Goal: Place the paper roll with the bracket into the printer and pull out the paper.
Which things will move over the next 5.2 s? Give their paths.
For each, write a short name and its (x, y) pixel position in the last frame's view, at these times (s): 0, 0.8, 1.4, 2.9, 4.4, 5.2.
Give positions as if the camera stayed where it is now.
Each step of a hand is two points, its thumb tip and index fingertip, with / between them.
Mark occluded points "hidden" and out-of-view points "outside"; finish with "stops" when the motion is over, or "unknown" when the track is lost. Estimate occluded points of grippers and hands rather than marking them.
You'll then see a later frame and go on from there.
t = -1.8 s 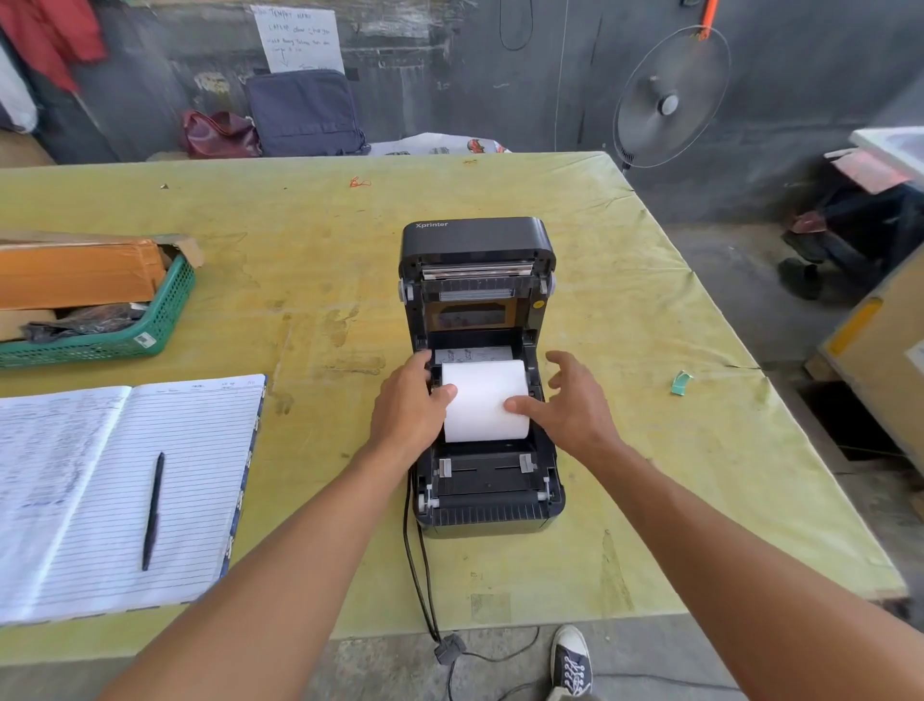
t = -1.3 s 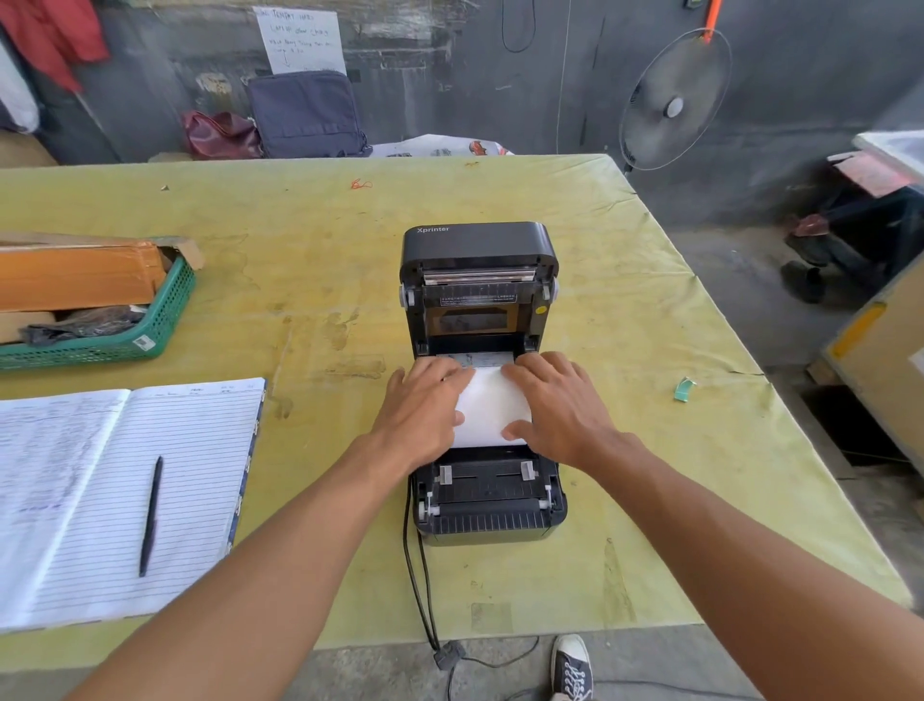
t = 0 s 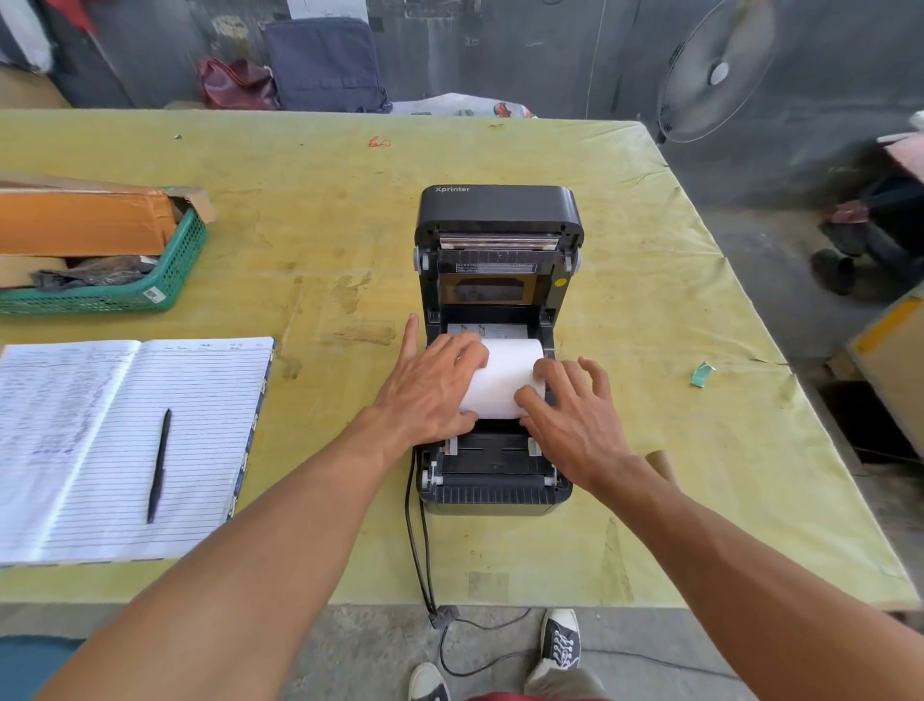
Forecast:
left hand: (469, 415)/(476, 365) (465, 409)/(461, 403) (455, 426)/(468, 431) (453, 460)/(479, 443) (450, 474)/(477, 445) (459, 464)/(486, 438)
right hand: (544, 423)/(535, 394) (551, 461)/(545, 446) (537, 425)/(536, 430) (521, 443)/(525, 454) (537, 460)/(514, 443) (548, 454)/(518, 442)

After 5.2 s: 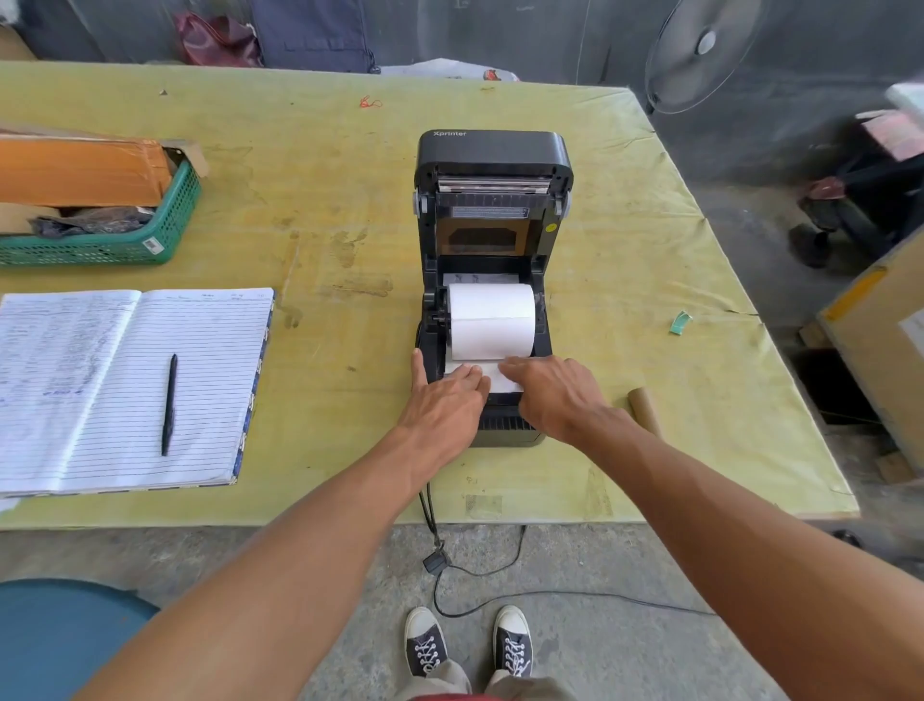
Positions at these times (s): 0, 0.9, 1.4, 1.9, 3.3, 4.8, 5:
left hand: (458, 394)/(482, 373) (450, 384)/(489, 362) (449, 407)/(491, 335) (472, 388)/(484, 383) (460, 469)/(454, 488) (454, 424)/(460, 427) (438, 425)/(452, 437)
right hand: (539, 386)/(512, 378) (537, 393)/(505, 362) (541, 406)/(510, 360) (499, 412)/(499, 374) (537, 463)/(520, 468) (554, 440)/(531, 439) (561, 448)/(537, 453)

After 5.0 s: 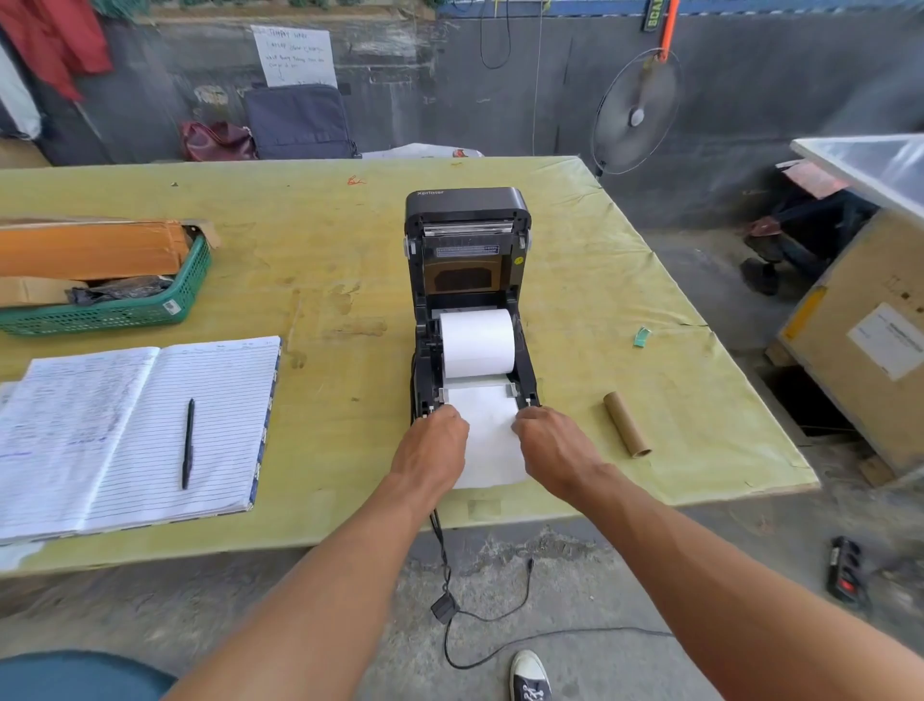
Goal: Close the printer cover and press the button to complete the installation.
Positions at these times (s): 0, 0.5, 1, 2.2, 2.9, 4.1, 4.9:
black label printer cover: (466, 240) (466, 240) (466, 236) (477, 343) (476, 353) stops
left hand: (437, 432)/(450, 443) (410, 264)/(401, 260) (445, 185)/(415, 221) (441, 368)/(424, 394) (431, 400)/(414, 410) stops
right hand: (546, 440)/(527, 448) (536, 269)/(540, 270) (507, 188)/(514, 227) (511, 367)/(533, 376) (512, 402)/(544, 404) (509, 403)/(540, 400) (510, 404)/(534, 401)

